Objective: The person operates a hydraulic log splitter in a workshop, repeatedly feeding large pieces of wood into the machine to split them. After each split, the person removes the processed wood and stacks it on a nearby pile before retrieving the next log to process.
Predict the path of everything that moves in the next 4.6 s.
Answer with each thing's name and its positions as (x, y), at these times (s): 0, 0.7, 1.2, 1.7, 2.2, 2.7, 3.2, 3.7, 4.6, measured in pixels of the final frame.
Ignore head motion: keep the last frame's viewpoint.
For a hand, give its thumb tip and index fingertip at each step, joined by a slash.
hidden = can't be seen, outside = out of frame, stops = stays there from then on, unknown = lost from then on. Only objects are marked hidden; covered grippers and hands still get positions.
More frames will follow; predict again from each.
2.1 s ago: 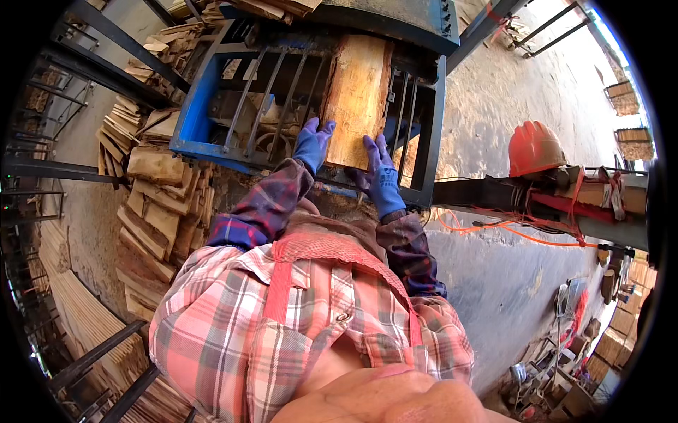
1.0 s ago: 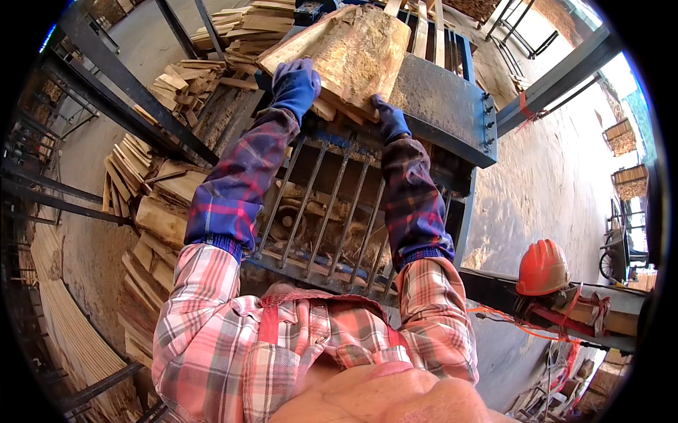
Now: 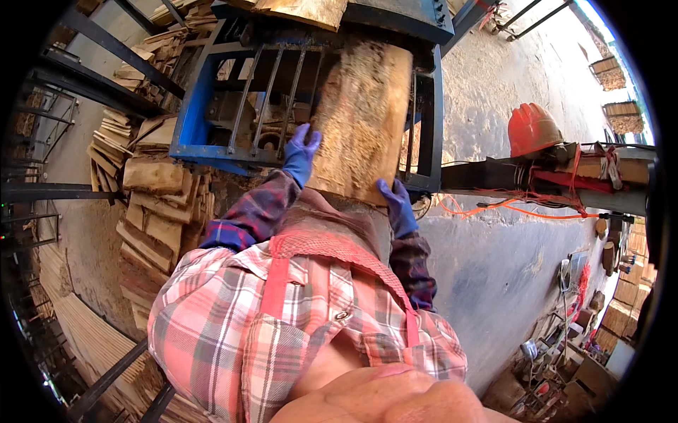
wide rough wood slab: (360, 118) (342, 86) (345, 49) hidden hidden hidden hidden hidden hidden
wide golden wood slab: (305, 11) (305, 11) outside (352, 65) (309, 105) (296, 85) (298, 50) hidden hidden
left hand: (320, 132)/(311, 125) (311, 113)/(303, 97) (303, 15)/(305, 15) (309, 105)/(312, 98) (273, 135)/(268, 130) (258, 112)/(251, 111) outside/(212, 2) outside outside
right hand: (383, 181)/(381, 174) (361, 144)/(369, 115) (362, 77)/(373, 58) (382, 118)/(377, 113) (336, 146)/(338, 135) (306, 153)/(318, 118) (295, 37)/(308, 26) outside/(300, 4) (382, 18)/(374, 22)

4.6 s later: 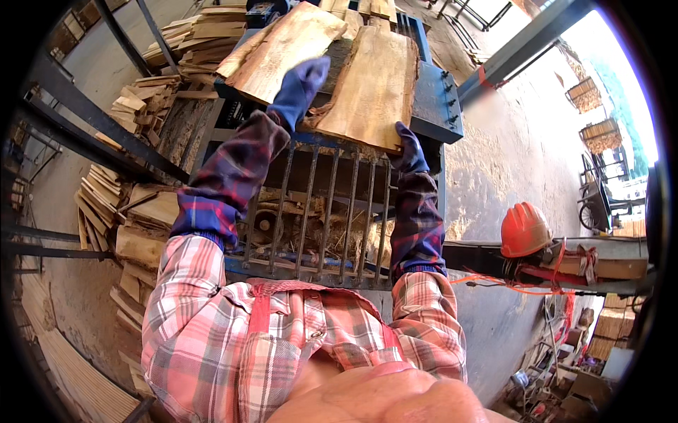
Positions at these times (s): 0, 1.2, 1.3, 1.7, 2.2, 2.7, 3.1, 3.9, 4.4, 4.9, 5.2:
wide pale wood slab: (370, 87) (307, 211) (299, 211) (306, 196) (313, 163) (321, 130) hidden hidden hidden hidden hidden
bark-edged wood slab: (288, 49) (288, 49) (288, 49) (288, 49) (288, 49) (302, 47) (358, 122) (366, 181) (368, 181) (374, 155) (369, 132)
pale tapered wood slab: (239, 55) (239, 55) (239, 55) (239, 55) (239, 55) (239, 55) (239, 55) (239, 55) (239, 55) (239, 55) (291, 49)
left hand: (321, 65)/(325, 69) (263, 229)/(260, 220) (259, 230)/(257, 222) (265, 219)/(264, 218) (267, 152)/(267, 149) (304, 81)/(295, 85) (327, 170)/(317, 161) (342, 228)/(338, 218) (346, 223)/(339, 214) (297, 105)/(297, 111) (291, 73)/(285, 72)
right hand: (401, 122)/(390, 120) (318, 283)/(336, 242) (312, 285)/(328, 245) (320, 269)/(332, 236) (330, 214)/(341, 184) (356, 114)/(349, 108) (375, 176)/(373, 172) (366, 274)/(388, 244) (372, 263)/(382, 235) (378, 200)/(391, 171) (372, 143)/(377, 129)

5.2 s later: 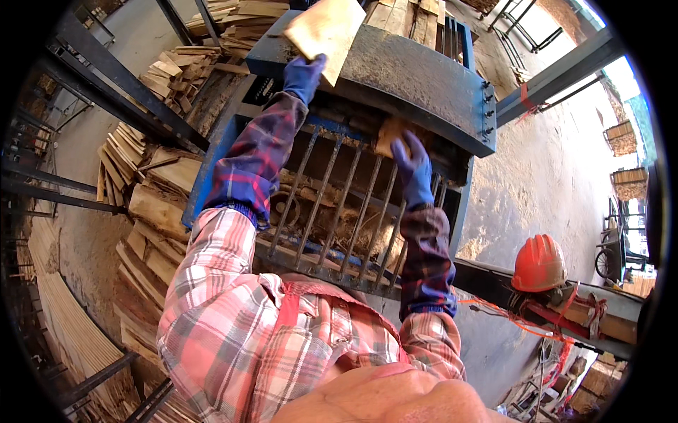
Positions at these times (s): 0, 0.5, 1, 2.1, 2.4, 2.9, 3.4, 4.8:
pale tapered wood slab: (327, 34) (387, 196) (303, 215) (304, 195) hidden hidden hidden hidden
bundle of bark-covered slabs: hidden hidden hidden (129, 269) (129, 269) (129, 269) (128, 255) (143, 277)
left hand: (324, 59)/(319, 57) (351, 195)/(345, 190) (277, 198)/(278, 191) (223, 285)/(219, 280) (195, 317)/(188, 312) (155, 298)/(159, 294) (169, 291)/(158, 284) (186, 333)/(192, 329)
right hand: (396, 144)/(405, 132) (398, 218)/(387, 214) (298, 256)/(326, 222) (212, 272)/(206, 272) (180, 317)/(181, 318) (155, 265)/(158, 257) (150, 242)/(153, 239) (159, 300)/(162, 280)

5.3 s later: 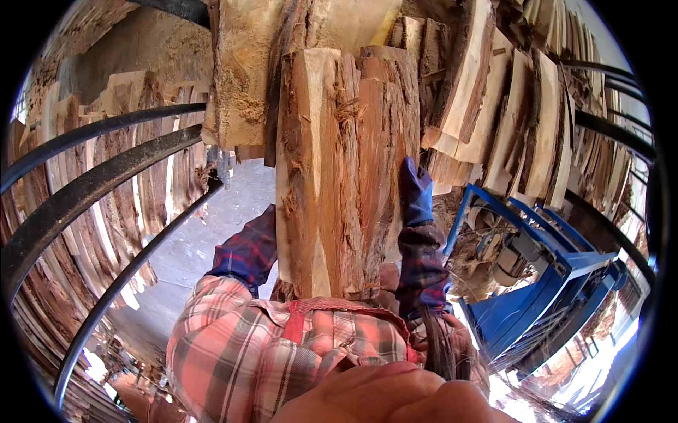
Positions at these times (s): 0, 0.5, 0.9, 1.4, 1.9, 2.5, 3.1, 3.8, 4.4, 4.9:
bundle of bark-covered slabs: (344, 169) (372, 179) (481, 297) (494, 355) (431, 364) (533, 412) stops
narrow shaggy bark slab: hidden hidden hidden hidden hidden (563, 314) (464, 319) (463, 282) (490, 336) hidden
left hand: (296, 172)/(309, 174) (310, 169)/(326, 167) (439, 252)/(451, 235) (522, 334)/(531, 314) (538, 387)/(544, 360) (526, 331)/(548, 321) (402, 324)/(412, 290) (389, 282)/(398, 264) (636, 288)/(642, 257) (525, 369)/(545, 353)
right hand: (408, 165)/(404, 169) (461, 192)/(446, 185) (525, 310)/(517, 287) (520, 361)/(520, 341) (495, 411)/(522, 383) (532, 339)/(533, 316) (409, 344)/(420, 318) (350, 311)/(397, 305) (580, 360)/(584, 339) (511, 379)/(514, 362)

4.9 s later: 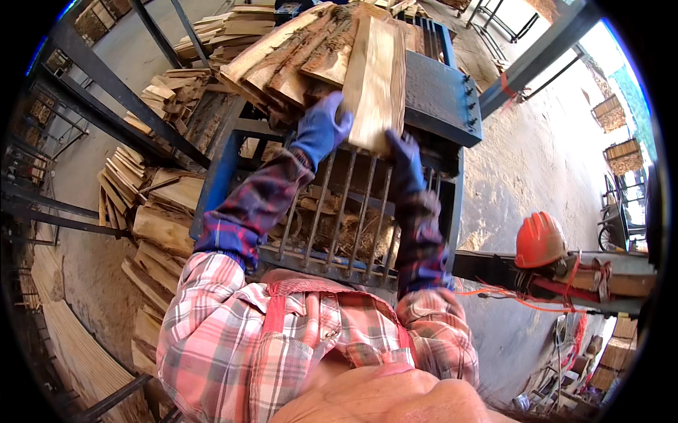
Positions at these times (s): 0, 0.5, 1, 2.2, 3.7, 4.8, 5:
pale narrow wood slab: (374, 85) (340, 205) (321, 172) hidden hidden hidden hidden
rough bark slab: (333, 51) (333, 51) (333, 51) (386, 169) hidden hidden hidden
reddish bark slab: hidden hidden hidden (353, 72) (381, 84) (317, 159) (317, 153)
left hand: (349, 115)/(341, 101) (310, 226)/(305, 212) (294, 196)/(286, 185) (353, 193)/(342, 177) (321, 115)/(333, 120) (298, 199)/(293, 186) (303, 177)/(298, 165)
right hand: (389, 132)/(383, 132) (334, 262)/(340, 249) (308, 239)/(321, 210) (368, 219)/(367, 215) (401, 131)/(392, 132) (305, 227)/(309, 205) (351, 154)/(349, 153)

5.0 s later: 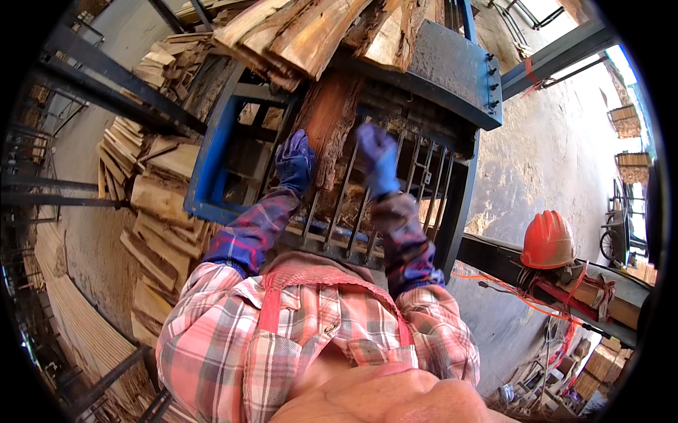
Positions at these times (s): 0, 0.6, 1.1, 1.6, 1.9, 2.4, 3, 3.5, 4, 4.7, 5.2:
reddish bark slab: (326, 125) (330, 82) hidden hidden hidden hidden hidden hidden hidden hidden hidden
bark slab with pale patch: (394, 34) (390, 17) (405, 161) (365, 179) (370, 145) (381, 112) hidden hidden hidden hidden hidden
red-streaked bark slab: hidden hidden (394, 42) (394, 42) (394, 42) (397, 19) (378, 178) (317, 172) (342, 120) hidden hidden
narrow tan wood slab: (318, 34) (318, 34) (318, 34) (318, 34) (318, 34) (318, 34) (318, 34) (318, 34) (336, 27) (383, 204) (369, 186)
left hand: (309, 150)/(305, 136) (364, 95)/(368, 91) (373, 189)/(361, 168) (339, 191)/(331, 176) (350, 167)/(341, 166) (386, 57)/(392, 44) (329, 186)/(316, 168) (284, 171)/(277, 163) (329, 68)/(332, 75) (341, 227)/(329, 208) (339, 208)/(326, 192)
right hand: (366, 131)/(363, 128) (396, 47)/(393, 52) (386, 224)/(378, 236) (347, 244)/(366, 214) (355, 206)/(367, 184) (393, 142)/(401, 127) (374, 210)/(369, 201) (298, 238)/(321, 198) (326, 159)/(334, 141) (375, 226)/(373, 216) (348, 241)/(358, 218)

